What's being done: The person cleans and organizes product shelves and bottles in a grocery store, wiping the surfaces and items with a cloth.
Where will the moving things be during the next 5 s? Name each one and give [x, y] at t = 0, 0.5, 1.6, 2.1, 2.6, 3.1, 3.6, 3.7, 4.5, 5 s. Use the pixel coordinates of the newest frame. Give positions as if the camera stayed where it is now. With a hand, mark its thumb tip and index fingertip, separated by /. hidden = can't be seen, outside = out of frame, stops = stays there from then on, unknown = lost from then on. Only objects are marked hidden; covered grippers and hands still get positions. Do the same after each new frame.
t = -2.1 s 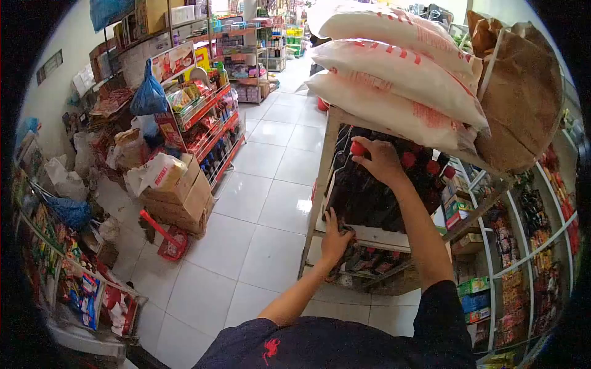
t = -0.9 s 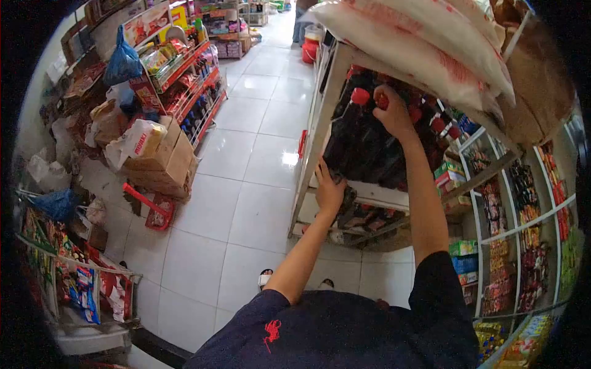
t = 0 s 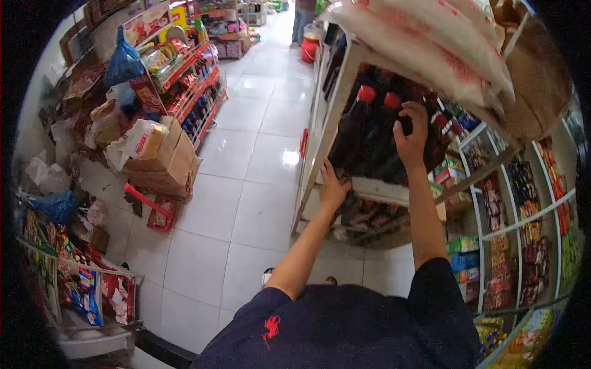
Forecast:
multicolored patterned cloth: [342, 175] [336, 177] [340, 195] [410, 253] [479, 279] [447, 266] [465, 204] [461, 194] [432, 183] [437, 187]
left hand: [350, 184]/[323, 158] [342, 181]/[322, 160] [346, 198]/[335, 180] [414, 256]/[418, 241] [471, 292]/[484, 284] [517, 302]/[512, 311] [506, 207]/[503, 210] [493, 190]/[492, 193] [422, 195]/[415, 188] [422, 194]/[415, 188]
right hand: [397, 124]/[401, 113] [339, 181]/[346, 167] [337, 207]/[348, 186] [394, 263]/[415, 246] [474, 274]/[479, 266] [448, 268]/[454, 263] [465, 208]/[468, 201] [462, 197]/[464, 190] [430, 186]/[429, 178] [436, 194]/[434, 182]

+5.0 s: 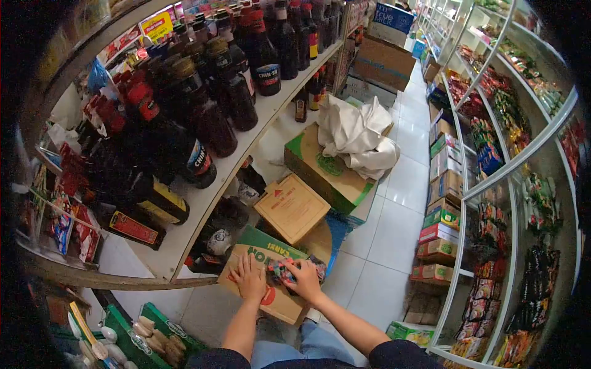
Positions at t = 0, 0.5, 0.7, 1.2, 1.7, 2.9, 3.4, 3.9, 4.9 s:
multicolored patterned cloth: [292, 271] [265, 250] [277, 266] [248, 235] [274, 256] [246, 249] [267, 262] [269, 260] [235, 270]
left hand: [263, 268]/[251, 254] [260, 274]/[252, 265] [259, 272]/[250, 254] [259, 273]/[252, 264] [262, 270]/[252, 260] [250, 270]/[230, 256] [252, 272]/[230, 256] [255, 272]/[234, 255] [237, 268]/[222, 257]
right hand: [285, 279]/[283, 261] [259, 256]/[260, 239] [275, 273]/[275, 255] [242, 238]/[241, 225] [272, 259]/[268, 247] [239, 251]/[238, 236] [265, 265]/[266, 252] [266, 262]/[271, 248] [294, 282]/[302, 266]

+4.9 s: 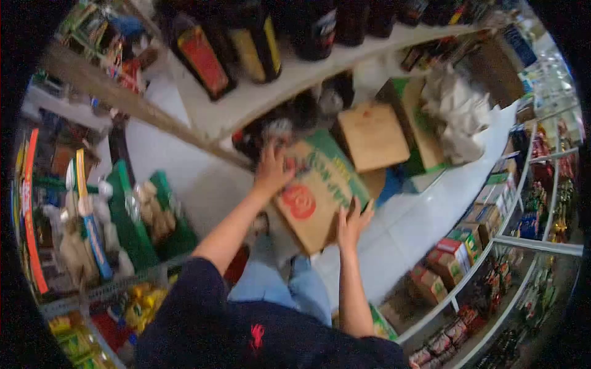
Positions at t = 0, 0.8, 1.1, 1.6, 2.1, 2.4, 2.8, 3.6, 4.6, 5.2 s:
multicolored patterned cloth: [288, 166] [303, 193] [327, 248] [343, 252] [462, 268] [512, 242] [525, 207] [545, 128] [522, 82] [513, 80]
left hand: [292, 165]/[283, 145] [312, 205]/[305, 191] [328, 262]/[327, 251] [347, 267]/[343, 255] [466, 272]/[462, 265] [515, 235]/[518, 228] [514, 197]/[514, 196] [547, 113]/[547, 115] [519, 84]/[514, 74] [513, 84]/[509, 77]
right hand: [342, 210]/[358, 198] [334, 210]/[358, 196] [343, 212]/[353, 202] [387, 311]/[387, 302] [462, 291]/[469, 281] [514, 248]/[516, 242] [531, 214]/[533, 214] [545, 139]/[542, 136] [522, 81]/[521, 77] [514, 85]/[510, 79]

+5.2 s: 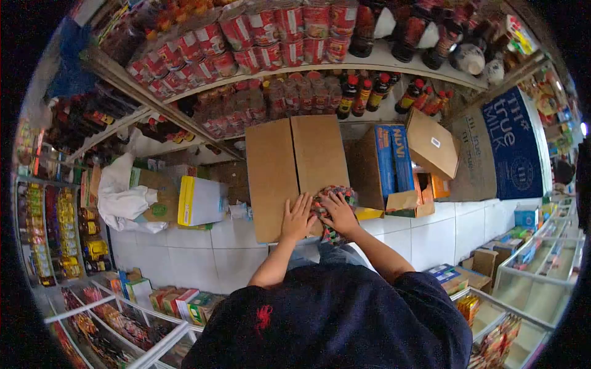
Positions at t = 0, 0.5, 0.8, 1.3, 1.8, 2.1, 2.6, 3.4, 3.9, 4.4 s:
multicolored patterned cloth: [333, 208] [320, 150] [324, 193] [324, 146] [342, 213] [343, 211] [326, 145] [329, 199] [325, 227] [292, 202]
left hand: [315, 216]/[312, 197] [313, 215]/[309, 198] [306, 209]/[297, 193] [306, 211]/[298, 194] [305, 210]/[299, 194] [305, 210]/[302, 195] [303, 211]/[299, 195] [303, 211]/[299, 196] [303, 211]/[300, 195] [300, 206]/[298, 193]
right hand: [323, 219]/[321, 202] [303, 140]/[306, 123] [315, 202]/[305, 181] [311, 140]/[314, 124] [337, 216]/[341, 196] [336, 213]/[342, 193] [316, 131]/[329, 116] [320, 201]/[323, 181] [318, 243]/[316, 227] [290, 185]/[293, 167]

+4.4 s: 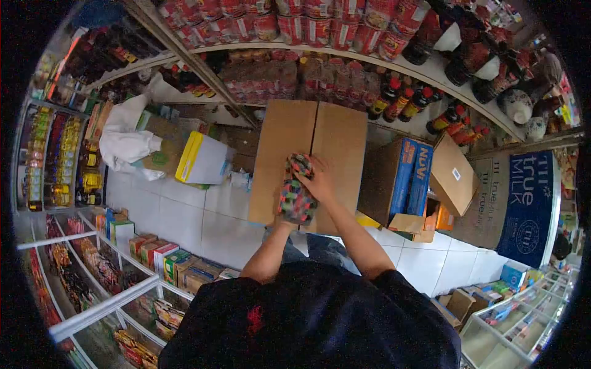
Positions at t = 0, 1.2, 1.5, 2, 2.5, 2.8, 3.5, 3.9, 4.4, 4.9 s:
multicolored patterned cloth: [296, 191] [290, 164] [278, 127] [289, 123] [275, 140] [275, 162] [271, 144] [279, 205] [271, 210] [270, 165]
left hand: [303, 197]/[305, 183] [285, 162]/[285, 145] [275, 118]/[275, 106] [295, 113]/[294, 101] [279, 135]/[276, 123] [286, 160]/[286, 148] [281, 140]/[280, 127] [288, 217]/[297, 212] [281, 219]/[287, 213] [286, 163]/[287, 152]
right hand: [299, 172]/[308, 154] [304, 166]/[318, 147] [303, 164]/[315, 145] [310, 163]/[318, 149] [311, 163]/[317, 146] [308, 163]/[315, 147] stops

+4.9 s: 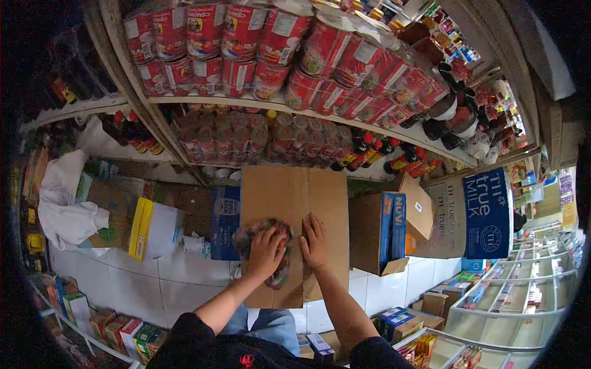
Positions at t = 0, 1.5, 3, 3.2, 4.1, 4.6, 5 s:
multicolored patterned cloth: [265, 249] [241, 184] [240, 231] [246, 270] [282, 267] [305, 274] [330, 325]
large plain brown cardboard box: [295, 233] [285, 232] [294, 237] [293, 237] [313, 242] [326, 251] [328, 250]
left hand: [284, 244]/[282, 232] [230, 168]/[238, 166] [237, 218]/[239, 212] [241, 262]/[233, 252] [287, 264]/[278, 243] [329, 246]/[325, 233] [338, 254]/[348, 231]
right hand: [302, 237]/[306, 220] [301, 235]/[305, 220] [302, 238]/[307, 222] [301, 239]/[307, 222] [311, 244]/[315, 226] [309, 281]/[319, 265] [339, 335]/[334, 320]

